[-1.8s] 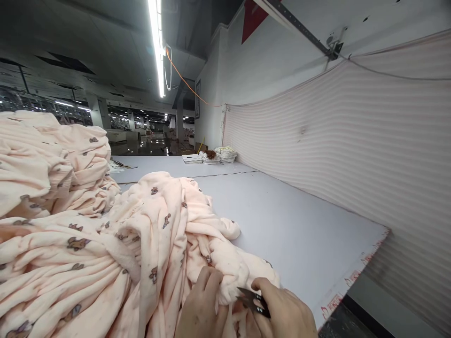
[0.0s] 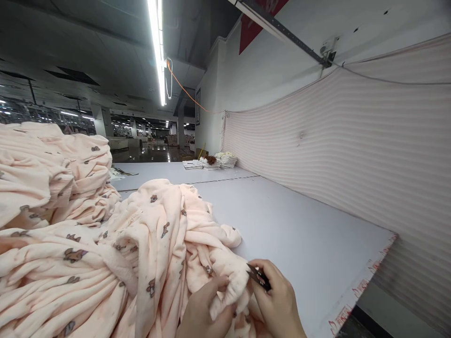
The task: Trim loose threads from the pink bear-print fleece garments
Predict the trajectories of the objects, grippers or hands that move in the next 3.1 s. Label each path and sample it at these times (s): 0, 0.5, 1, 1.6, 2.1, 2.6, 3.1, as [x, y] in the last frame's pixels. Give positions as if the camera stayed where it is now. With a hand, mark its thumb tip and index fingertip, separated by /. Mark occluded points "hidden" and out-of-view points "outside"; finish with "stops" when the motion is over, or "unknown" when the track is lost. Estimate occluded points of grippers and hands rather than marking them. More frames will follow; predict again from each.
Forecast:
black thread snips: [259, 276] [238, 284] [249, 280] [255, 297] [264, 298] [255, 319] [250, 315]
left hand: [230, 300]/[232, 284] [217, 280]/[228, 270] [215, 269]/[223, 261] [129, 240]/[152, 232] unknown
right hand: [252, 277]/[247, 272] [240, 286]/[232, 278] [244, 276]/[238, 274] [254, 297]/[247, 291] [253, 294]/[250, 292] [252, 317]/[249, 308] [247, 325]/[242, 306]

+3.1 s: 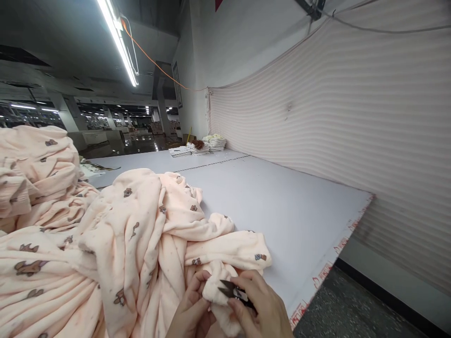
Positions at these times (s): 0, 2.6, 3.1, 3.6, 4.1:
black thread snips: [236, 293] [272, 273] [263, 292] [265, 292] [264, 296]
bundle of pink bear-print fleece garments: [168, 258] [178, 246] [176, 254] [176, 252] [176, 250]
left hand: [214, 293]/[208, 279] [251, 300]/[247, 276] [234, 298]/[245, 281] [241, 291]/[243, 281] [236, 284]/[246, 287]
right hand: [233, 303]/[228, 286] [262, 270]/[256, 268] [265, 295]/[255, 279] [263, 292]/[258, 279] [260, 296]/[250, 286]

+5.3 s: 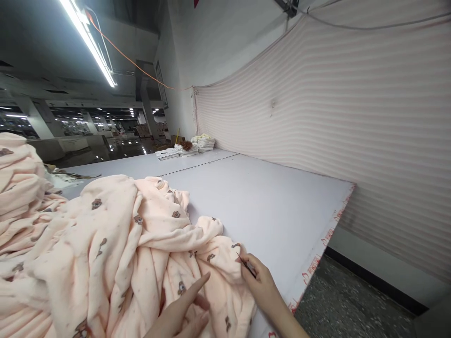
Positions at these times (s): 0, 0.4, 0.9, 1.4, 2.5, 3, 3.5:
black thread snips: [249, 268] [232, 279] [228, 288] [220, 282] [221, 298] outside [252, 288]
bundle of pink bear-print fleece garments: [150, 263] [145, 264] [144, 265] [143, 261] [143, 267] [145, 267] [145, 272]
right hand: [240, 266]/[233, 266] [226, 275]/[224, 263] [221, 293]/[216, 286] [219, 284]/[210, 282] [213, 300]/[205, 293] outside/[234, 317] [241, 287]/[237, 292]

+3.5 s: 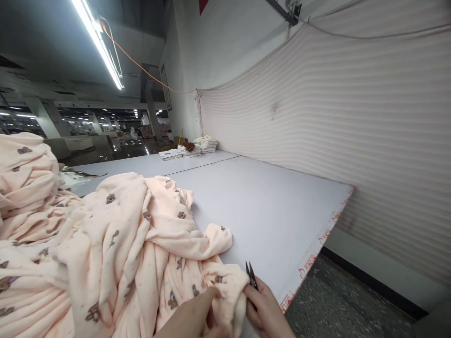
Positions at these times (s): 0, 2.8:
black thread snips: [252, 277] [251, 265]
right hand: [241, 276]/[237, 281] [237, 267]/[236, 266]

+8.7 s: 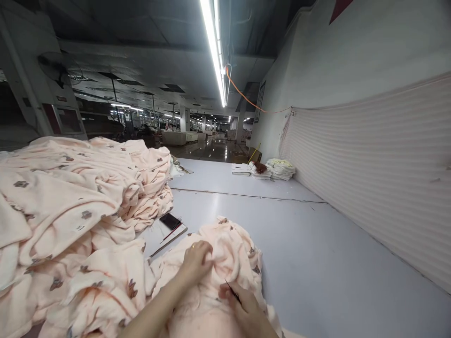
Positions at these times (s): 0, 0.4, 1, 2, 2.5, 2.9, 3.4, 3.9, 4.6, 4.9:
black thread snips: [233, 292] [241, 283] [252, 270] [251, 274] [228, 308] [249, 237] [252, 265] [246, 255] [254, 246] [252, 260]
bundle of pink bear-print fleece garments: [210, 282] [215, 270] [213, 272] [206, 280] [214, 269] [211, 260] [214, 259] [213, 268] [207, 277] [207, 280]
left hand: [207, 263]/[213, 256] [217, 295]/[219, 279] [227, 314]/[219, 295] unknown
right hand: [230, 288]/[223, 285] [234, 273]/[227, 277] [242, 268]/[243, 270] [242, 270]/[243, 265] [231, 305]/[235, 310] [241, 238]/[245, 241] [242, 262]/[242, 258] [237, 260]/[242, 261] [250, 246]/[251, 237] [246, 257]/[244, 252]

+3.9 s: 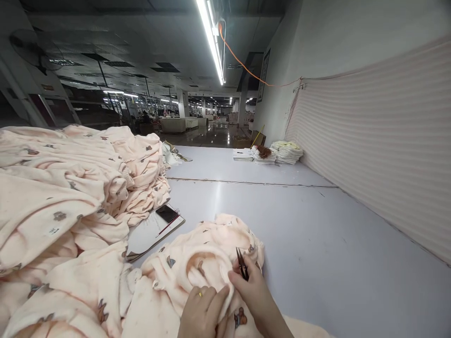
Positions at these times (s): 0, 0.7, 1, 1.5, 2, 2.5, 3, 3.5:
black thread snips: [242, 266] [254, 248] [251, 264] [271, 266] [265, 259] [261, 281] [254, 291] [247, 298]
bundle of pink bear-print fleece garments: [201, 282] [196, 288] [197, 290] [208, 269] [210, 268] [209, 277] [199, 289] [194, 297]
right hand: [230, 272]/[238, 272] [249, 249]/[250, 236] [244, 262]/[243, 253] [259, 261]/[261, 258] [253, 258]/[252, 253] [249, 279]/[249, 268] [243, 284]/[242, 288] [236, 296]/[233, 286]

